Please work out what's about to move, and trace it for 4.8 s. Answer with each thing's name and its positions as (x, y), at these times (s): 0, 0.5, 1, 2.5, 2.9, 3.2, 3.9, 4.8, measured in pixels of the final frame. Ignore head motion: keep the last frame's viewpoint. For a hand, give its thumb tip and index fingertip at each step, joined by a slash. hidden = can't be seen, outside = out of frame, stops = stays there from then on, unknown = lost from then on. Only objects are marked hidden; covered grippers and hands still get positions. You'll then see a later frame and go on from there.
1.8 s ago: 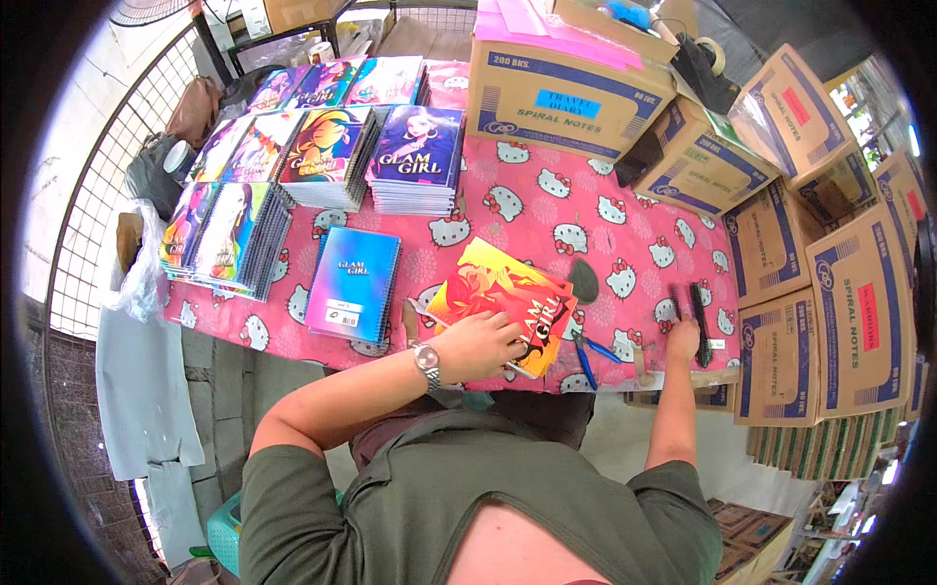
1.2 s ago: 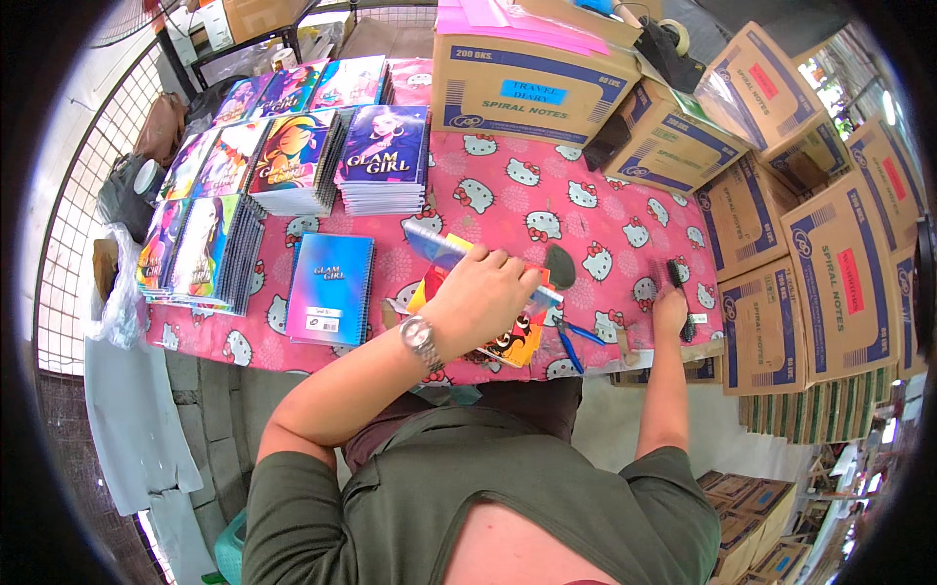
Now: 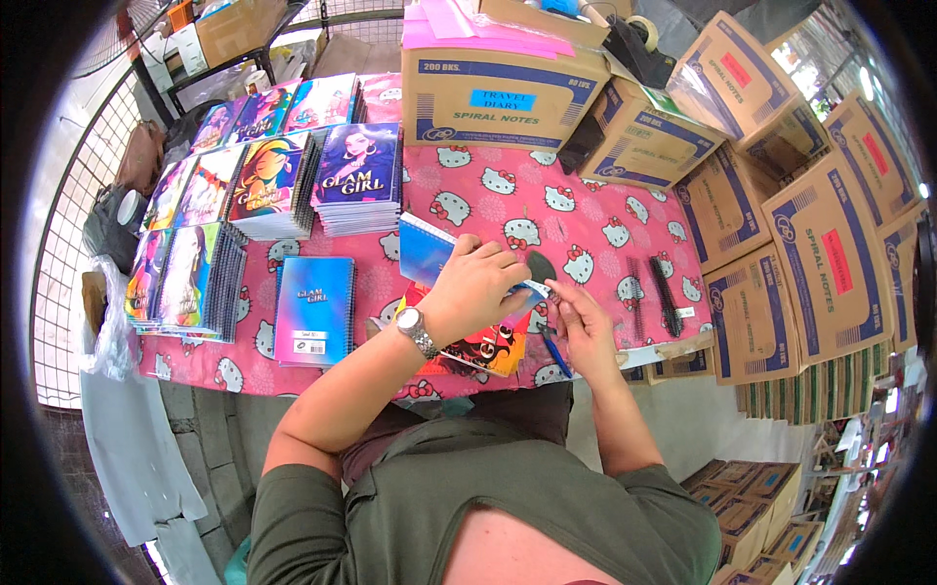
black spiral binding coil: (580, 312) (574, 316) (571, 321) (570, 331) (573, 328) (572, 328) (592, 343) (593, 357)
dark green rubber pad: (540, 268) (540, 268) (540, 268) (540, 268) (540, 268) (540, 268) (532, 277) (541, 300)
left hand: (524, 295)/(519, 279) (521, 295)/(518, 280) (519, 302)/(516, 287) (518, 319)/(521, 302) (519, 308)/(516, 291) (515, 309)/(518, 291) (506, 327)/(503, 307) (508, 319)/(508, 288)
right hand: (558, 308)/(549, 284) (553, 313)/(543, 288) (552, 316)/(543, 291) (542, 325)/(546, 307) (530, 307)/(533, 292) (533, 311)/(541, 289) (527, 290)/(524, 260) (554, 313)/(530, 288)

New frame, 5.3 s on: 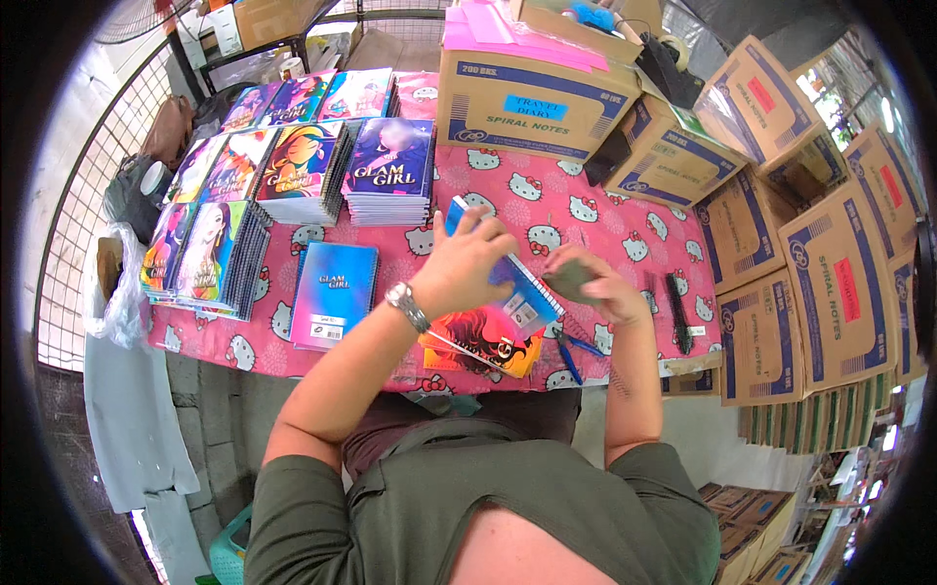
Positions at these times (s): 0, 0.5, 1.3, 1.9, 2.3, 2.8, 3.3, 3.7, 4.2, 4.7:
Glam Girl notebook, orange front and blue back: (505, 271) (510, 286) (499, 291) (499, 307) (506, 295) (509, 273) (510, 268) (507, 270) (515, 267) (360, 266)
black spiral binding coil: (594, 355) (594, 352) (584, 316) (555, 315) (543, 276) (524, 249) (517, 240) (515, 242) (519, 244) (316, 254)
dark green rubber pad: (572, 281) (564, 286) (523, 257) (511, 261) (549, 245) (571, 277) stops
blue-handled pliers: (570, 348) (570, 348) (570, 348) (570, 348) (570, 348) (579, 349) (481, 312) (474, 308) (477, 305) (571, 326)
left hand: (508, 293)/(511, 261) (506, 290)/(507, 261) (488, 269)/(485, 247) (487, 280)/(485, 252) (483, 262)/(475, 242) (479, 270)/(472, 258) (471, 268)/(465, 255) (469, 268)/(466, 256) (465, 278)/(465, 265) (310, 297)/(311, 289)
right hand: (579, 298)/(548, 278) (558, 294)/(538, 274) (552, 269)/(516, 250) (530, 267)/(501, 252) (549, 258)/(555, 243) (571, 355)/(587, 331) (481, 330)/(499, 284) (475, 322)/(493, 276) (476, 324)/(491, 282) (562, 337)/(571, 316)

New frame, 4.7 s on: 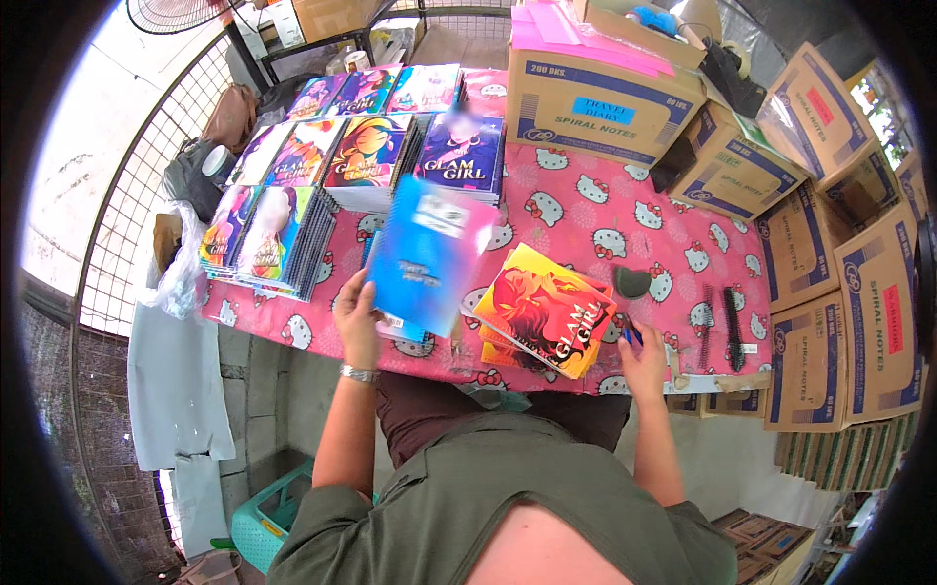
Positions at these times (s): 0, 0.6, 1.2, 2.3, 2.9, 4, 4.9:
Glam Girl notebook, orange front and blue back: (427, 256) (396, 286) stops
Glam Girl notebook, orange front and blue back: (545, 307) (545, 307) (534, 312) (529, 281) (529, 275) (531, 269) (550, 249)
black spiral binding coil: (384, 241) (434, 286) stops
black spiral binding coil: (706, 328) (711, 319) (688, 324) (658, 337) (653, 340) (641, 349) (654, 344)
blue-handled pliers: (630, 332) (626, 361) stops
left hand: (374, 283)/(376, 275) (360, 313)/(354, 294) (535, 364)/(554, 355) (590, 317)/(590, 302) (597, 313)/(597, 297) (585, 313)/(594, 298) (615, 316)/(617, 302)
right hand: (619, 342)/(630, 322) (708, 316)/(714, 308) (675, 303)/(677, 287) (632, 323)/(629, 302) (622, 324)/(626, 308) (612, 341)/(613, 313) (637, 265)/(639, 252)

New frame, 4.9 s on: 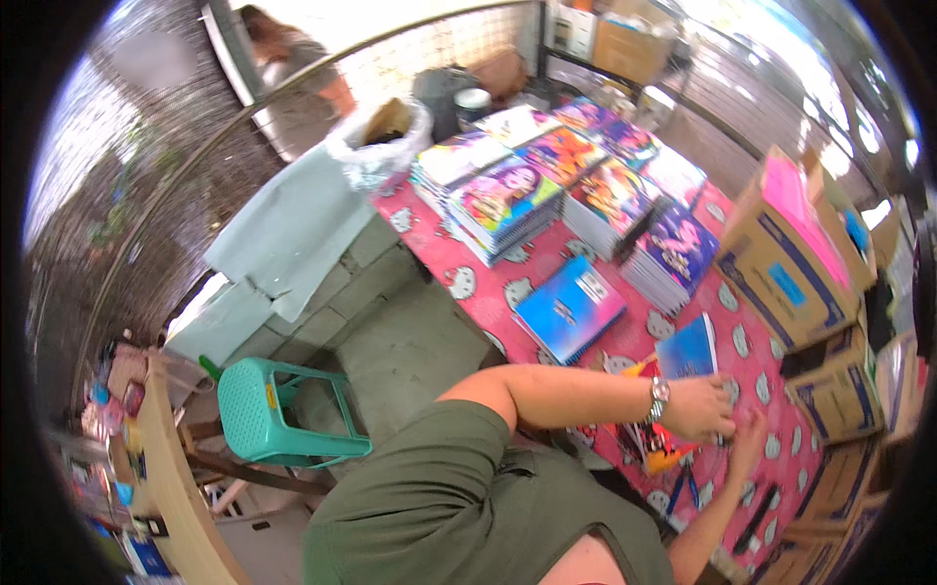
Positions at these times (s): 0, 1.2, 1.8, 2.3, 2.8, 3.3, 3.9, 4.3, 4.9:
Glam Girl notebook, orange front and blue back: (691, 366) (710, 391) (709, 403) (705, 401) (704, 404) (706, 405) (727, 378) (731, 391) (731, 387)
black spiral binding coil: (717, 483) (728, 490) (725, 469) (727, 454) (721, 434) (721, 416) (736, 364) (740, 379) (736, 376)
dark green rubber pad: hidden (720, 434) (722, 415) (729, 412) (718, 386) (732, 388) (738, 430) stops
blue-handled pliers: (684, 484) (684, 484) (684, 484) (684, 484) (684, 484) (684, 484) (670, 490) (690, 442) (670, 415)
left hand: (710, 443)/(718, 434) (683, 424)/(702, 400) (684, 409)/(700, 390) (684, 371)/(699, 358) (688, 377)/(699, 363) (692, 378)/(702, 358) (702, 365)/(692, 358) (698, 369)/(695, 359) (676, 370)/(688, 361)
right hand: (738, 420)/(744, 412) (717, 464)/(722, 419) (727, 450)/(729, 404) (725, 426)/(723, 381) (723, 412)/(718, 367) (734, 406)/(726, 363) (667, 492)/(694, 485) (681, 441)/(714, 421) (672, 411)/(674, 392)

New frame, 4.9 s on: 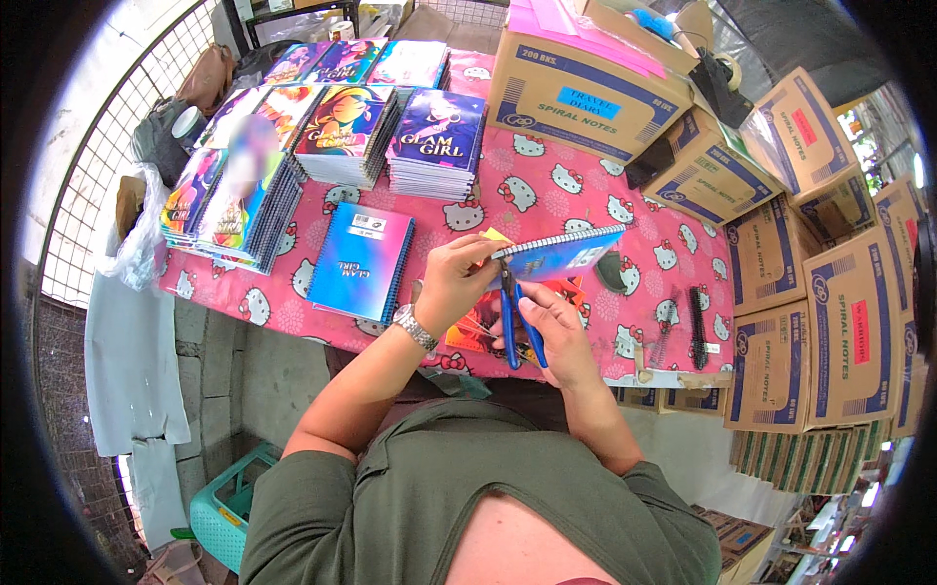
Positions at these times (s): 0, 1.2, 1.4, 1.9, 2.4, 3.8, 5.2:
Glam Girl notebook, orange front and blue back: (559, 256) (362, 264) stops
Glam Girl notebook, orange front and blue back: (505, 314) (505, 314) (536, 288) (590, 244) (598, 241) (571, 239) (591, 259)
black spiral binding coil: (561, 238) (406, 271) (408, 262) stops
black spiral binding coil: hidden (693, 311) (693, 309) (625, 326) (628, 329) (626, 324) (622, 392)
dark green rubber pad: (615, 272) (615, 272) (615, 272) (615, 272) (615, 272) (615, 272) (616, 327)
blue-handled pliers: (515, 313) (600, 348) stops
left hand: (495, 260)/(502, 243) (400, 273)/(404, 243) (501, 349)/(524, 337) (553, 286)/(564, 278) (573, 297)/(569, 279) (582, 302)/(589, 287) (558, 328)/(568, 299)
right hand: (514, 308)/(507, 284) (689, 317)/(695, 308) (696, 310)/(701, 297) (605, 316)/(606, 293) (609, 309)/(610, 294) (611, 313)/(615, 302) (643, 340)/(610, 313)

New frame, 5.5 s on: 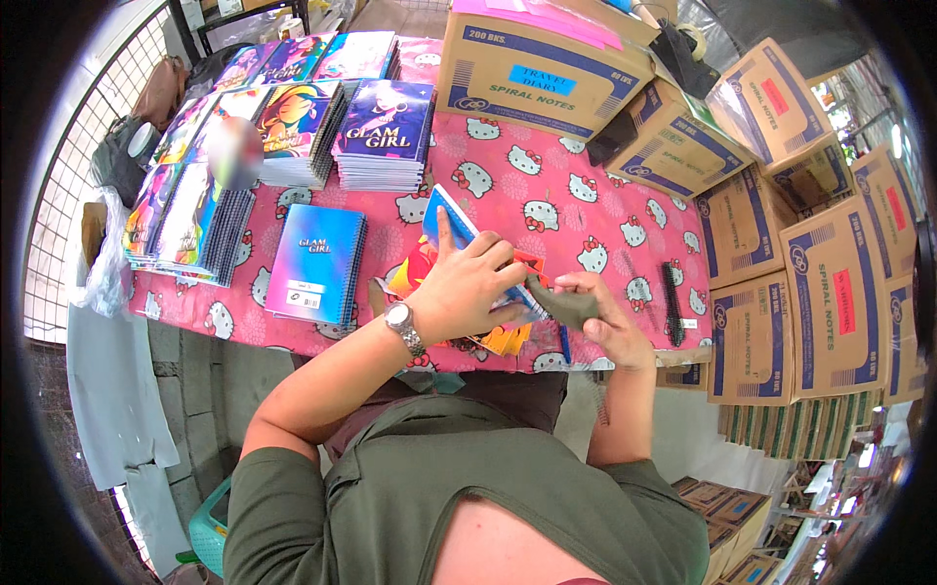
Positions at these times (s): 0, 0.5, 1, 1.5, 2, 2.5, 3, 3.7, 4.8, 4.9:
Glam Girl notebook, orange front and blue back: (480, 257) (482, 261) (499, 260) (509, 271) (510, 271) (511, 279) (510, 285) (510, 255) (517, 259) (510, 254)
black spiral binding coil: (589, 369) (580, 382) (593, 359) (589, 337) (583, 328) (572, 315) (548, 301) (517, 221) (514, 237) (507, 234)
dark green rubber pad: (565, 306) (586, 322) (579, 291) (540, 263) (563, 270) (522, 246) (534, 237) (574, 261) hidden hidden
blue-handled pliers: (565, 341) (565, 341) (565, 341) (565, 341) (565, 341) (565, 341) (565, 341) hidden (474, 309) (475, 308)
left hand: (516, 314)/(520, 277) (520, 324)/(520, 287) (504, 281)/(508, 244) (499, 275)/(502, 245) (475, 250)/(479, 223) (482, 259)/(480, 233) (485, 261)/(486, 231) (470, 240)/(463, 228) (449, 257)/(454, 244) (443, 258)/(447, 243)
right hand: (585, 325)/(564, 303) (609, 348)/(576, 313) (576, 286)/(553, 271) (578, 282)/(542, 258) (566, 276)/(530, 249) (538, 257)/(512, 236) (551, 245)/(519, 222) (564, 302)/(579, 281) (467, 312)/(466, 281) (477, 309)/(466, 279)

